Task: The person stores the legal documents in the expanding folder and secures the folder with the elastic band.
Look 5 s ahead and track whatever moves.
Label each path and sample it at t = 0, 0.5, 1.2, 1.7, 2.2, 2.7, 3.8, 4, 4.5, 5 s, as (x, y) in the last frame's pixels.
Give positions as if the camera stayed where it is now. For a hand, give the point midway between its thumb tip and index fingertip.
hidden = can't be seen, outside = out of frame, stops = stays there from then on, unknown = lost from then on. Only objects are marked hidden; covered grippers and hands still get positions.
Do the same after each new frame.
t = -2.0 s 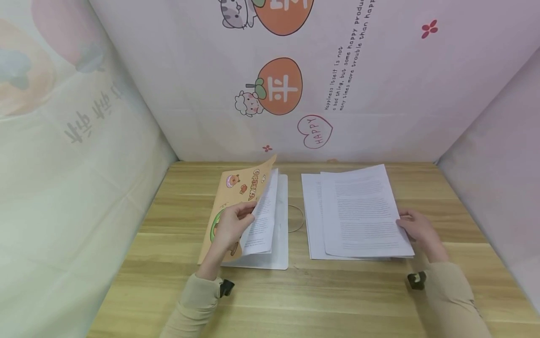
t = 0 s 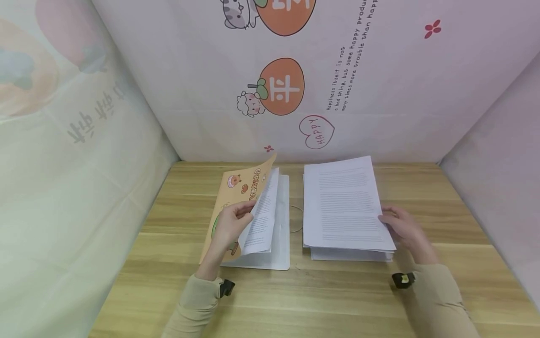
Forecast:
sheaf of white printed documents: (343, 204) (335, 203) (327, 201) (318, 201) (310, 203) (303, 204) (299, 207) (295, 208) (289, 209) (287, 211)
right hand: (384, 213) (376, 212) (367, 209) (357, 209) (349, 210) (343, 211) (338, 211) (334, 212) (327, 213) (326, 214)

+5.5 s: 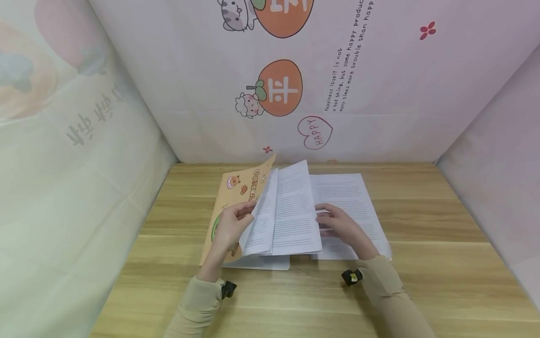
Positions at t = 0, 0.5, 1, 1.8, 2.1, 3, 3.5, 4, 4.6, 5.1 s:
right hand: (319, 214) (314, 214) (308, 216) (298, 217) (295, 218) (288, 220) (285, 220) (282, 220) (281, 220) (294, 219)

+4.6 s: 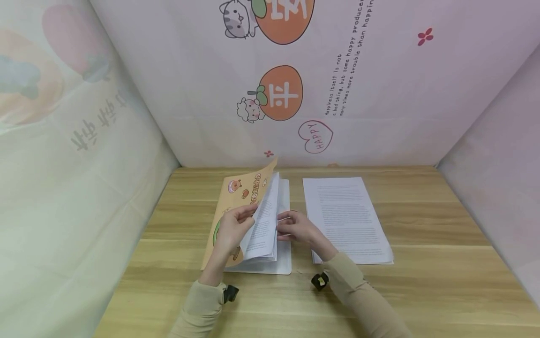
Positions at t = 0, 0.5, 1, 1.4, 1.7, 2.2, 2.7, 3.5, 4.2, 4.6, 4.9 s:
right hand: (282, 223) (295, 222) (323, 219) (341, 218) (352, 218) (364, 219) (372, 218) (377, 222) (378, 226) stops

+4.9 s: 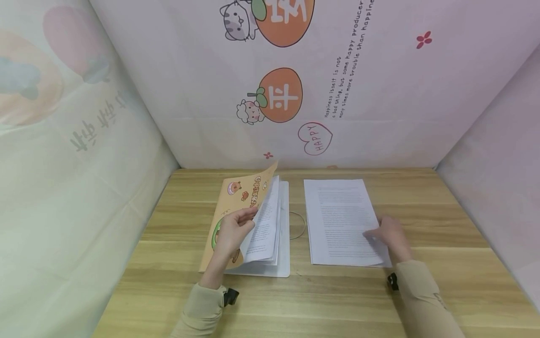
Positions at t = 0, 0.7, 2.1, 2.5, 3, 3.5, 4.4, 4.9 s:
sheaf of white printed documents: (344, 222) (344, 222) (343, 221) (345, 219) (345, 214) (338, 214) (324, 215) (317, 215)
right hand: (376, 230) (377, 231) (382, 223) (384, 221) (383, 219) (374, 220) (360, 220) (353, 219)

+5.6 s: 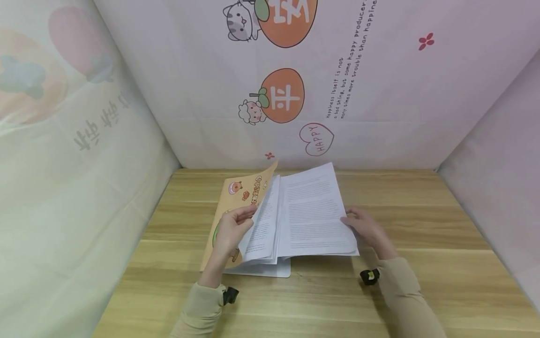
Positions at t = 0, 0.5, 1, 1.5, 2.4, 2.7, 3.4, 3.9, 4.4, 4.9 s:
sheaf of white printed documents: (310, 213) (313, 212) (317, 210) (316, 214) (318, 209) (315, 215) (311, 219) (301, 223) stops
right hand: (346, 217) (349, 214) (352, 212) (351, 219) (353, 215) (351, 221) (346, 226) (338, 225) stops

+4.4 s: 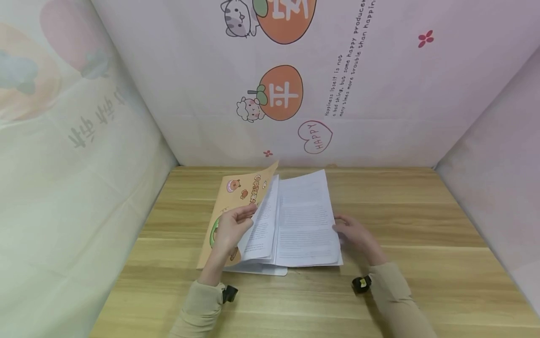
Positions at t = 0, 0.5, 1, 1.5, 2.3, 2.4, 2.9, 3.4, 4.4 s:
sheaf of white printed documents: (298, 222) (297, 219) (290, 224) (287, 222) (281, 224) stops
right hand: (337, 223) (336, 222) (329, 224) (326, 223) (314, 224) (314, 224) (309, 223) (303, 223) (292, 223)

